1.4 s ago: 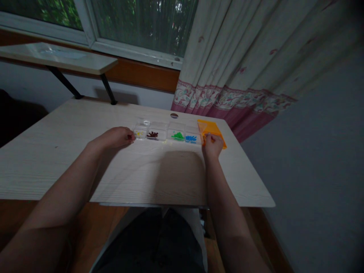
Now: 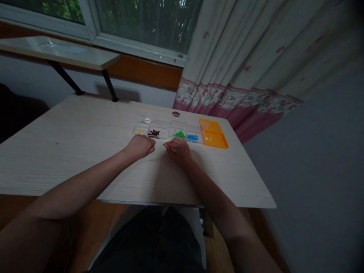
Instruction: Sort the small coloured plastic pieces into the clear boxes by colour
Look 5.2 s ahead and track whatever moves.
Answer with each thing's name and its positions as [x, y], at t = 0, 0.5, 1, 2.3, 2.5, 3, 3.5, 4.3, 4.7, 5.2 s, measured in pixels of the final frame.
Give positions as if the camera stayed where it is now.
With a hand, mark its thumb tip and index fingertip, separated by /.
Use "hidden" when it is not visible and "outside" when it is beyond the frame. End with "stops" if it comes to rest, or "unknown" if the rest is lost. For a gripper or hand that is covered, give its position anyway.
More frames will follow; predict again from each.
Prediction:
small pale bead: hidden hidden hidden hidden [214, 135] [184, 135] [184, 134] [161, 140] [161, 141] hidden
left hand: [154, 146]/[150, 148] [161, 141]/[159, 146] [162, 143]/[161, 147] [158, 137]/[160, 140] [159, 142]/[161, 141] [162, 150]/[165, 147] [162, 150]/[161, 149] [162, 139]/[158, 146] [163, 139]/[157, 147] [161, 139]/[160, 145]
right hand: [165, 145]/[164, 147] [163, 146]/[161, 143] [165, 146]/[162, 146] [214, 139]/[213, 139] [216, 136]/[215, 134] [185, 136]/[183, 135] [185, 136]/[183, 135] [162, 145]/[159, 142] [164, 145]/[162, 144] [208, 133]/[207, 132]

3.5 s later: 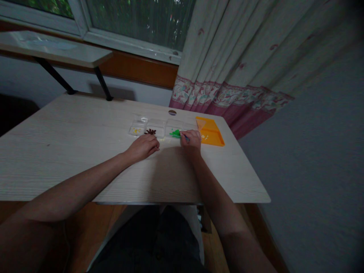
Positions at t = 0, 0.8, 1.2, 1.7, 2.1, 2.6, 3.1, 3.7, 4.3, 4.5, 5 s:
small pale bead: [181, 133] [157, 139] [157, 140] hidden hidden hidden hidden hidden hidden hidden hidden
small pale bead: hidden hidden hidden hidden hidden [201, 130] [191, 130] [174, 136] [159, 140] stops
left hand: [159, 149]/[158, 148] [158, 138]/[154, 145] [159, 138]/[153, 146] [157, 138]/[157, 144] [157, 137]/[158, 143] [158, 145]/[161, 139] [158, 146]/[160, 143] [158, 148]/[157, 145] [158, 140]/[155, 144] stops
right hand: [182, 134]/[179, 134] [159, 144]/[156, 141] [160, 143]/[158, 143] [205, 131]/[203, 130] [208, 136]/[206, 137] [205, 130]/[202, 130] [193, 131]/[191, 130] [176, 136]/[173, 136] [160, 146]/[159, 141] [159, 145]/[157, 141] [161, 144]/[160, 144]

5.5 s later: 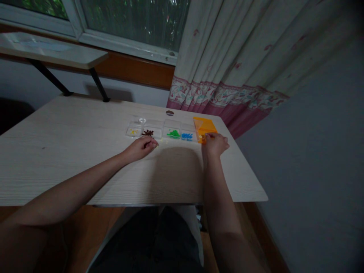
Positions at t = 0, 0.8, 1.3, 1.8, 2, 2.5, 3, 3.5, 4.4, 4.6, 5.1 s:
small pale bead: hidden [171, 136] [159, 139] [156, 142] [157, 141] hidden hidden hidden hidden hidden hidden
small pale bead: hidden hidden hidden hidden hidden hidden [203, 129] [179, 134] [170, 138] [160, 139] [159, 139]
left hand: [156, 145]/[157, 146] [158, 148]/[159, 147] [157, 142]/[155, 145] [157, 142]/[155, 145] [157, 141]/[156, 145] [158, 144]/[160, 145] [158, 147]/[161, 143] [159, 147]/[164, 142] [160, 144]/[159, 145] [159, 139]/[157, 142] [160, 139]/[158, 143]
right hand: [209, 134]/[207, 134] [172, 136]/[171, 136] [160, 145]/[159, 141] [158, 145]/[158, 145] [158, 145]/[156, 145] [208, 134]/[206, 136] [205, 129]/[201, 129] [180, 134]/[178, 134] [171, 138]/[169, 138] [161, 143]/[159, 141] [160, 143]/[159, 141]

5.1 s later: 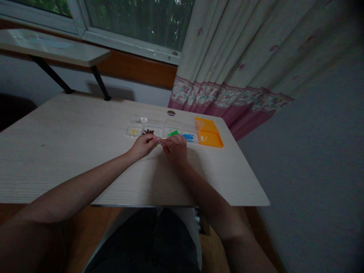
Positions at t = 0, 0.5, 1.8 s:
right hand: [160, 143]/[159, 141] [204, 133]/[202, 133] [164, 143]/[162, 142]

